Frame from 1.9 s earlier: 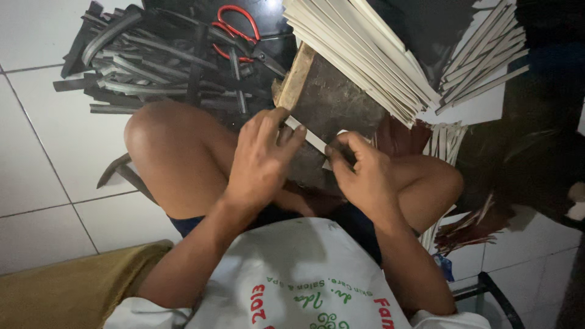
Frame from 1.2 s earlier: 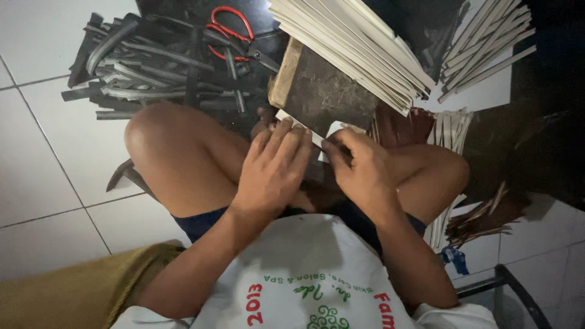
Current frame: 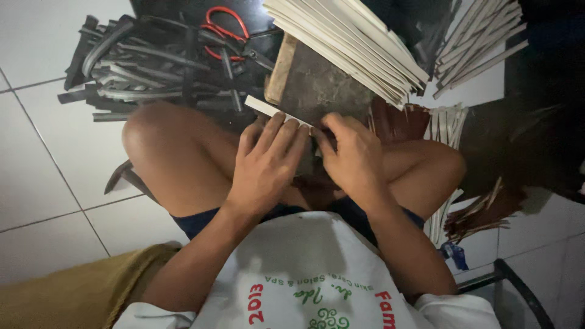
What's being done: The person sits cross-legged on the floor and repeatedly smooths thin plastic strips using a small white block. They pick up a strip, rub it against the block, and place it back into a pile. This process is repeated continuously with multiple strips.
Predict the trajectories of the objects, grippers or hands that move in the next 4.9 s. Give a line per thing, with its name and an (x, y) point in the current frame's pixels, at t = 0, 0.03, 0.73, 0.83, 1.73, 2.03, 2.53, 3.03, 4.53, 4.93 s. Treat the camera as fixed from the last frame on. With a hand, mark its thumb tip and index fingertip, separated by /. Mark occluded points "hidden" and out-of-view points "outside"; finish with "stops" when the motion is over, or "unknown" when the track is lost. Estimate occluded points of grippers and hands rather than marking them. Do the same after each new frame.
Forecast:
cream strip with black backing: (306, 127) (306, 126) (306, 129) (305, 128) (295, 125) (296, 124) (293, 123) (280, 119) (286, 120) (291, 146)
left hand: (297, 152)/(304, 126) (296, 151)/(303, 125) (305, 152)/(314, 130) (311, 161)/(313, 133) (313, 159)/(315, 130) (324, 169)/(322, 137) (320, 168)/(329, 138) (317, 163)/(325, 138) (324, 170)/(335, 147) (337, 183)/(340, 183)
right hand: (318, 133)/(325, 124) (316, 131)/(323, 122) (338, 141)/(345, 132) (339, 141)/(345, 134) (349, 147)/(358, 142) (351, 146)/(358, 142) (350, 146)/(360, 142) (344, 144)/(351, 136) (352, 152)/(360, 148) (350, 197)/(352, 186)

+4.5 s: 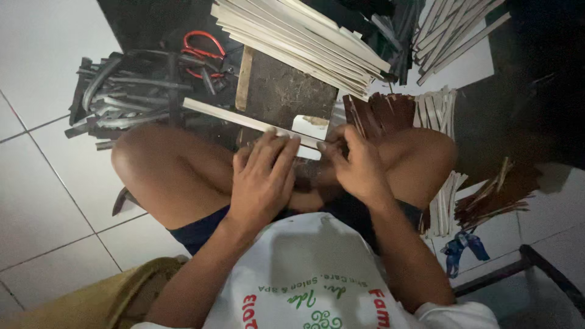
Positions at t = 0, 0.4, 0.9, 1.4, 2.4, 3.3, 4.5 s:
cream strip with black backing: (254, 124) (268, 142) (303, 154) (332, 126) (464, 48) stops
black strip: hidden hidden hidden hidden outside (288, 134) (283, 149)
left hand: (291, 166)/(295, 143) (307, 177)/(313, 177) (263, 149)/(268, 161) (291, 170)/(298, 124) (250, 152)/(254, 141) (264, 146)/(262, 122) (237, 130)/(233, 115)
right hand: (322, 147)/(330, 141) (321, 190)/(323, 179) (352, 235)/(359, 222) (386, 219)/(381, 210) outside (314, 163)/(312, 156) (332, 36)/(328, 29)

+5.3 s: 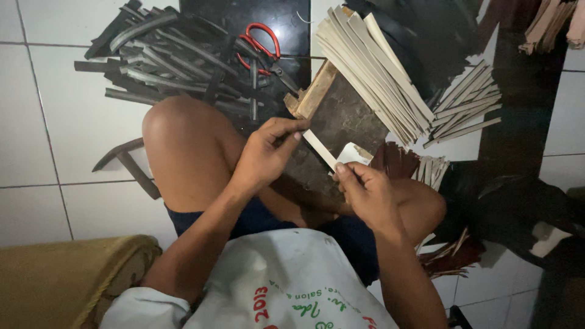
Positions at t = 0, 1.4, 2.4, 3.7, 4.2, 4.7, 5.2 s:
black strip: (336, 165) (344, 172) (347, 168) (335, 154) (328, 148) (322, 144) (323, 144)
cream strip: (336, 167) (342, 172) (344, 169) (333, 156) (325, 149) (320, 146) (322, 146)
left hand: (298, 137)/(306, 125) (308, 132)/(308, 121) (327, 185)/(335, 161) (318, 171)/(333, 155) (328, 187)/(341, 160) (329, 185)/(335, 156) (334, 189)/(346, 163)
right hand: (341, 168)/(335, 180) (346, 169)/(348, 170) (346, 173)/(351, 170) (352, 172)/(355, 170) (346, 168)/(353, 163) (360, 175)/(363, 170) (360, 176)/(363, 174)

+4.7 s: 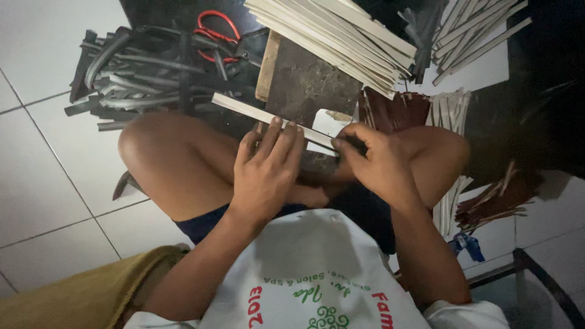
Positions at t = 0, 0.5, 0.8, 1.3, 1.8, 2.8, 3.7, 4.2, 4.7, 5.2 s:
black strip: (283, 121) (285, 121) (280, 119) (280, 121) (284, 123) (286, 143) (348, 168) (563, 33) (539, 50) (533, 42)
cream strip: (282, 123) (280, 124) (274, 120) (270, 123) (271, 123) (276, 133) (333, 151) (504, 26) (502, 48) (499, 45)
left hand: (300, 163)/(297, 131) (307, 165)/(311, 134) (313, 169)/(322, 138) (331, 181)/(332, 145) (331, 178)/(336, 146) (328, 180)/(330, 187) (300, 95)/(308, 107) (317, 135)/(322, 132) (245, 152)/(252, 147) (239, 133)/(249, 130)
right hand: (336, 142)/(340, 135) (337, 143)/(342, 139) (335, 145)/(340, 136) (350, 150)/(350, 143) (359, 144)/(358, 139) (343, 190)/(341, 186) (379, 243)/(379, 239) (529, 98)/(517, 96) (471, 58)/(476, 58) (482, 68)/(509, 69)

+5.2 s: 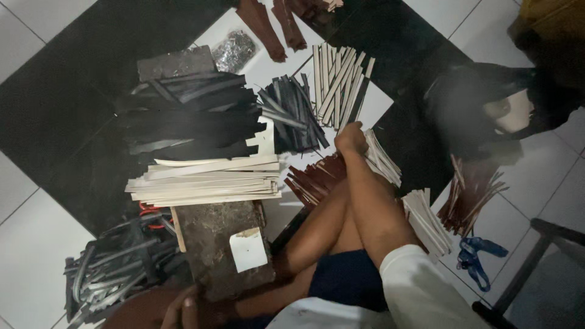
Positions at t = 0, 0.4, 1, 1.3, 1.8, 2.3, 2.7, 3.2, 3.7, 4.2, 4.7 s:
black strip: (358, 99) (364, 87) hidden hidden hidden hidden hidden hidden hidden hidden hidden
black strip: hidden hidden (169, 131) (185, 157) (209, 259) (228, 261) (229, 259) (231, 258) (228, 260) (215, 269) (220, 268)
cream strip: hidden hidden hidden hidden hidden hidden hidden (194, 180) (196, 180) (233, 254) (218, 266)
left hand: (180, 290)/(194, 278) (191, 283)/(194, 277) (191, 291)/(189, 280) (187, 294)/(184, 283) (175, 265)/(164, 254) (180, 273)/(179, 259) (183, 273)/(182, 260) (185, 270)/(183, 259) (183, 272)/(179, 262) (184, 274)/(179, 263) (182, 273)/(186, 261)
right hand: (339, 131)/(360, 119) (357, 97)/(368, 87) (194, 137)/(186, 121) (212, 169)/(197, 167) (225, 234)/(219, 221) (196, 196)/(196, 190) (193, 188)/(195, 186) (198, 190)/(193, 181) (204, 187)/(193, 175) (230, 259)/(217, 244) (210, 266)/(222, 263)

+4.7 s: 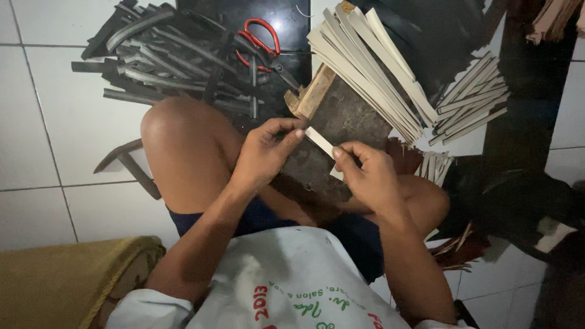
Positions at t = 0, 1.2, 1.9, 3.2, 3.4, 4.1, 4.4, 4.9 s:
black strip: (336, 159) (346, 161) (352, 161) (355, 168) (344, 151) (335, 150) (335, 150) (323, 145)
cream strip: (336, 156) (346, 158) (351, 158) (356, 163) (343, 148) (334, 145) (336, 146) (321, 142)
left hand: (300, 132)/(304, 124) (311, 130)/(306, 123) (315, 153)/(326, 142) (341, 195)/(350, 158) (324, 167)/(341, 145) (329, 166)/(342, 147) (333, 173)/(344, 150) (336, 189)/(347, 165)
right hand: (335, 150)/(335, 155) (346, 154)/(351, 154) (345, 152)/(353, 153) (361, 166)/(367, 165) (348, 154)/(358, 149) (363, 166)/(368, 161) (362, 164)/(366, 162) (359, 168)/(365, 154)

